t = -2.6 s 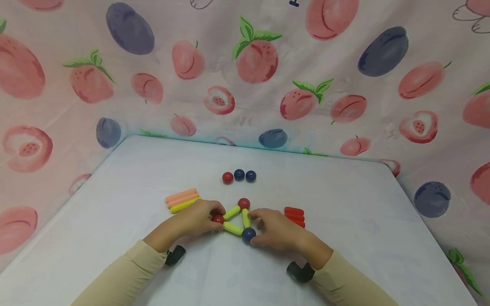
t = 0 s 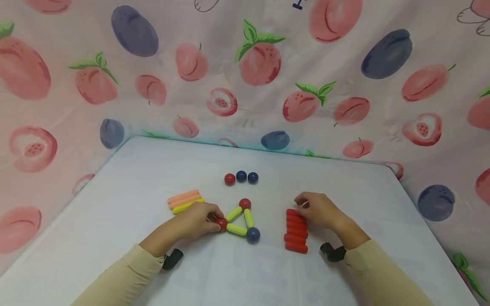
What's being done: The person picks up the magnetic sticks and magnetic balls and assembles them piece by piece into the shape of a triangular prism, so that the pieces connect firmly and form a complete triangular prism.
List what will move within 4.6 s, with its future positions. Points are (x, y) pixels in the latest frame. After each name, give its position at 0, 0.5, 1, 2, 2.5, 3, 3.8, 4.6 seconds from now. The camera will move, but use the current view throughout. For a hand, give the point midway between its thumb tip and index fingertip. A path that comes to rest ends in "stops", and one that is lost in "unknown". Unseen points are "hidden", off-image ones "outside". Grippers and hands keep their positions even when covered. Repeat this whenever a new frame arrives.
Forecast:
red magnetic stick: (294, 212) (293, 211) (293, 207) (256, 195) (248, 193) stops
right hand: (297, 206) (295, 208) (294, 206) (256, 195) (250, 193) (247, 194) (247, 196) (249, 199)

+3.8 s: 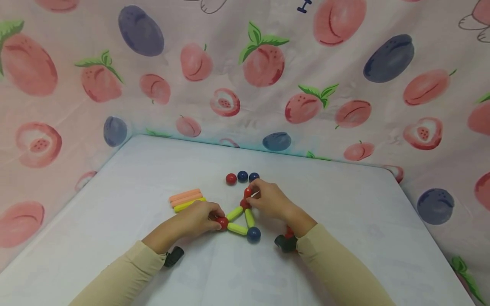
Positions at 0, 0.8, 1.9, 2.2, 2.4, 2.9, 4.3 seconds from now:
blue magnetic ball: (254, 177) (254, 177) (254, 177) (253, 178) (256, 180) (261, 190) (252, 187)
right hand: (249, 196) (250, 199) (258, 182) (257, 180) (258, 181) (262, 189) (251, 187)

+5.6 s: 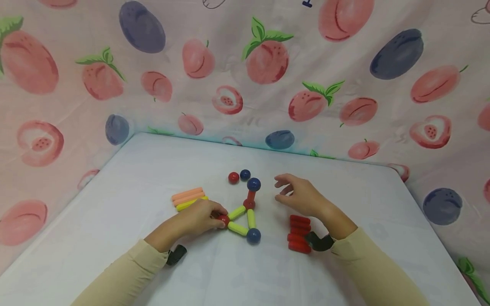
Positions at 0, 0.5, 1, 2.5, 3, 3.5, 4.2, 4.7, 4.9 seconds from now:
red magnetic stick: (251, 196) (242, 188) (242, 189) (242, 189) (242, 189) (242, 189) (242, 189) (241, 190) (236, 191)
red magnetic stick: (299, 218) (299, 218) (299, 218) (294, 210) (288, 205) (268, 211) (260, 214) stops
blue magnetic ball: (253, 184) (244, 177) (243, 177) (243, 177) (243, 177) (243, 177) (243, 177) (241, 178) (236, 179)
right hand: (275, 189) (293, 203) (299, 211) (293, 210) (284, 207) (266, 211) (259, 216) stops

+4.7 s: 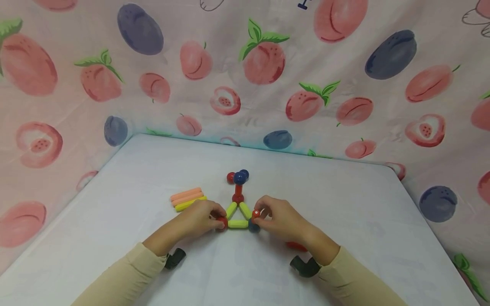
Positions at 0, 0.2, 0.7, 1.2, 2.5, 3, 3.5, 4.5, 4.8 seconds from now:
red magnetic stick: (239, 190) (234, 191) (230, 194) (230, 195) (219, 198) stops
red magnetic stick: (256, 215) (256, 214) (257, 213) (257, 211) (251, 202) stops
blue magnetic ball: (240, 178) (235, 179) (230, 182) (230, 183) (219, 187) stops
blue magnetic ball: (245, 174) (245, 174) (245, 174) (245, 174) (245, 174) (245, 174) (245, 174) (252, 178) (256, 183)
left hand: (228, 223) (229, 227) (226, 195) (235, 184) (224, 188) stops
right hand: (255, 217) (255, 216) (256, 214) (256, 212) (252, 204) (251, 205) (256, 176) (250, 178) (255, 182)

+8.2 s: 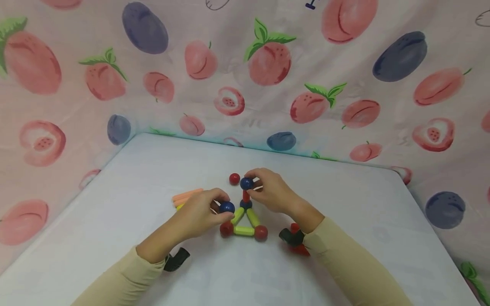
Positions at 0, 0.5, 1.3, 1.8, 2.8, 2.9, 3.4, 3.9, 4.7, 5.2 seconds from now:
red magnetic stick: (296, 227) (296, 227) (296, 227) (296, 227) (298, 223) (298, 222) (299, 212) (276, 209) (260, 220) (260, 221)
right hand: (247, 185) (241, 182) (272, 196) (294, 218) (299, 221) (299, 221) (298, 213) (275, 211) (259, 221) (258, 223)

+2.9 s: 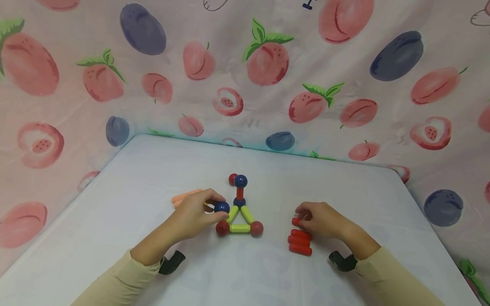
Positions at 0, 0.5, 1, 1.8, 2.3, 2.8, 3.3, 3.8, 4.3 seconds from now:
red magnetic stick: (222, 220) (222, 220) (222, 220) (222, 220) (223, 220) (225, 227) stops
red magnetic stick: (240, 193) (240, 193) (240, 193) (240, 193) (240, 193) (231, 194) (222, 194) stops
red magnetic stick: (298, 221) (298, 211) (275, 208) (259, 220) (260, 221) (258, 213) (255, 206) stops
blue magnetic ball: (222, 208) (222, 208) (222, 208) (222, 208) (223, 210) (225, 218) stops
blue magnetic ball: (241, 181) (241, 181) (241, 181) (241, 181) (240, 181) (230, 182) (221, 182) stops
left hand: (228, 210) (229, 209) (230, 210) (230, 211) (229, 211) (231, 220) (234, 220) (223, 193) (229, 192)
right hand: (298, 220) (297, 212) (274, 211) (258, 221) (258, 222) (257, 216) (255, 209) stops

